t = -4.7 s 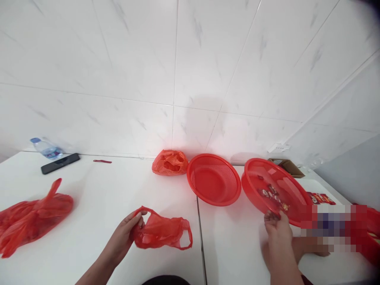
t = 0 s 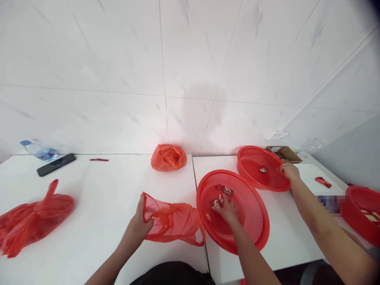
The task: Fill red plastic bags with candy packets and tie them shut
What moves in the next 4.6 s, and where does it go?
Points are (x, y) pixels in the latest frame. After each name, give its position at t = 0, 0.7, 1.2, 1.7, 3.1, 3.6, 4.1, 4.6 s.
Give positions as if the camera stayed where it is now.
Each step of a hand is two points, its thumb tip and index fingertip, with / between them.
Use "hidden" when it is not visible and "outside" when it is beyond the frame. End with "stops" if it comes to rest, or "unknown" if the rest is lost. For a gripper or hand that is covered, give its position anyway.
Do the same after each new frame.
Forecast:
red plastic bag: (172, 222) (171, 223) (172, 226) hidden (173, 217) (173, 219) (168, 219) (159, 215)
handful of candy packets: (217, 203) (189, 211) (173, 223) (173, 223) (173, 223) (173, 223) (173, 223) hidden
red and white candy packet: hidden (207, 203) (208, 202) (208, 202) (177, 206) (177, 206) hidden hidden
dark red candy packets: (225, 189) (225, 189) (225, 189) (225, 189) hidden (194, 209) (165, 214) hidden
right hand: (214, 206)/(222, 194) (188, 216)/(183, 207) unknown

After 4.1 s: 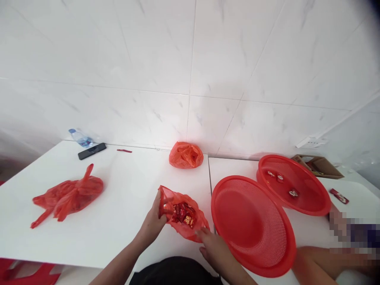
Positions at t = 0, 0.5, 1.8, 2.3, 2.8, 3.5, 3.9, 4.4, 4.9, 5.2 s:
red plastic bag: (183, 215) (178, 209) (180, 237) (185, 236) (183, 233) (184, 234) (179, 225) (155, 220) (82, 202) (82, 202)
left hand: (165, 217)/(158, 188) (157, 207)/(148, 181) (180, 221)/(186, 214) (179, 218)/(180, 219) (181, 215)/(177, 218) (174, 229)/(174, 230) (151, 235)/(152, 235) (126, 203)/(123, 209) (118, 200)/(98, 195) (129, 211)/(119, 209)
right hand: (206, 249)/(195, 233) (208, 219)/(197, 220) (182, 216)/(186, 224) (196, 212)/(184, 217) (190, 220)/(185, 220) (194, 210)/(190, 206) (207, 205)/(201, 203) (209, 209)/(209, 204) (205, 210)/(203, 204) (195, 201)/(191, 195)

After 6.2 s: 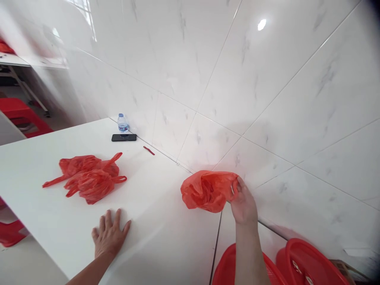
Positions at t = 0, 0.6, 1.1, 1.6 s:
red plastic bag: (223, 187) (213, 200) (170, 248) (181, 261)
red bag of spare bags: (203, 192) (202, 212) stops
left hand: (126, 220)/(118, 211) (126, 221)/(118, 211) (151, 250)/(155, 239) outside/(170, 248)
right hand: (240, 185)/(235, 178) (253, 219)/(244, 216) outside outside

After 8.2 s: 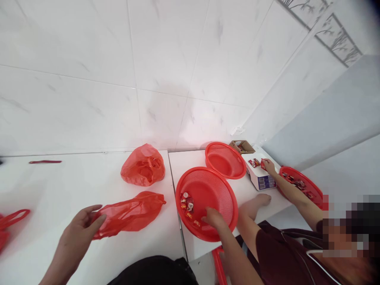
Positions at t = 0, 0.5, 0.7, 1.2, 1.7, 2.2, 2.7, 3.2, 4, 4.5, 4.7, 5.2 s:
red plastic bag: hidden (133, 214) (133, 213) (136, 211) (140, 207) (136, 209) (135, 211) (135, 213) (133, 211) (130, 212) (129, 214) (124, 216)
handful of candy packets: (188, 202) (188, 204) (190, 204) (193, 203) (144, 209) (135, 209) stops
red and gold candy packets: hidden hidden hidden (184, 202) (184, 202) (184, 202) (184, 200) (185, 198) (122, 208) (122, 208) (122, 208) hidden
small red candy packet: hidden hidden hidden (181, 218) (181, 218) (181, 218) (181, 218) (181, 218) (181, 218) (167, 207) (162, 203) hidden

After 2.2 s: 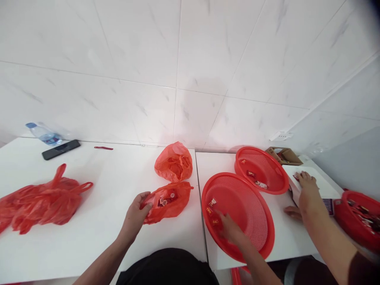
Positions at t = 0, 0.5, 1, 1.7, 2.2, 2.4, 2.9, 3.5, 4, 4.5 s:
red plastic bag: (168, 203) (167, 204) (167, 206) (165, 203) (162, 203) (161, 204) (157, 205) (164, 205) (165, 239) (174, 231)
red and gold candy packets: (211, 207) (212, 204) (213, 202) (155, 198) (155, 198) (155, 198) hidden hidden hidden hidden
small red candy packet: (216, 222) (216, 222) (216, 222) (216, 222) (202, 210) (197, 206) hidden hidden hidden hidden
left hand: (153, 200)/(151, 194) (150, 203)/(148, 197) (151, 205)/(147, 196) (150, 201)/(147, 193) (143, 207)/(140, 196) (141, 212)/(132, 200) (140, 215)/(133, 200) (120, 195)/(120, 181) (171, 221)/(173, 204) (182, 228)/(183, 211)

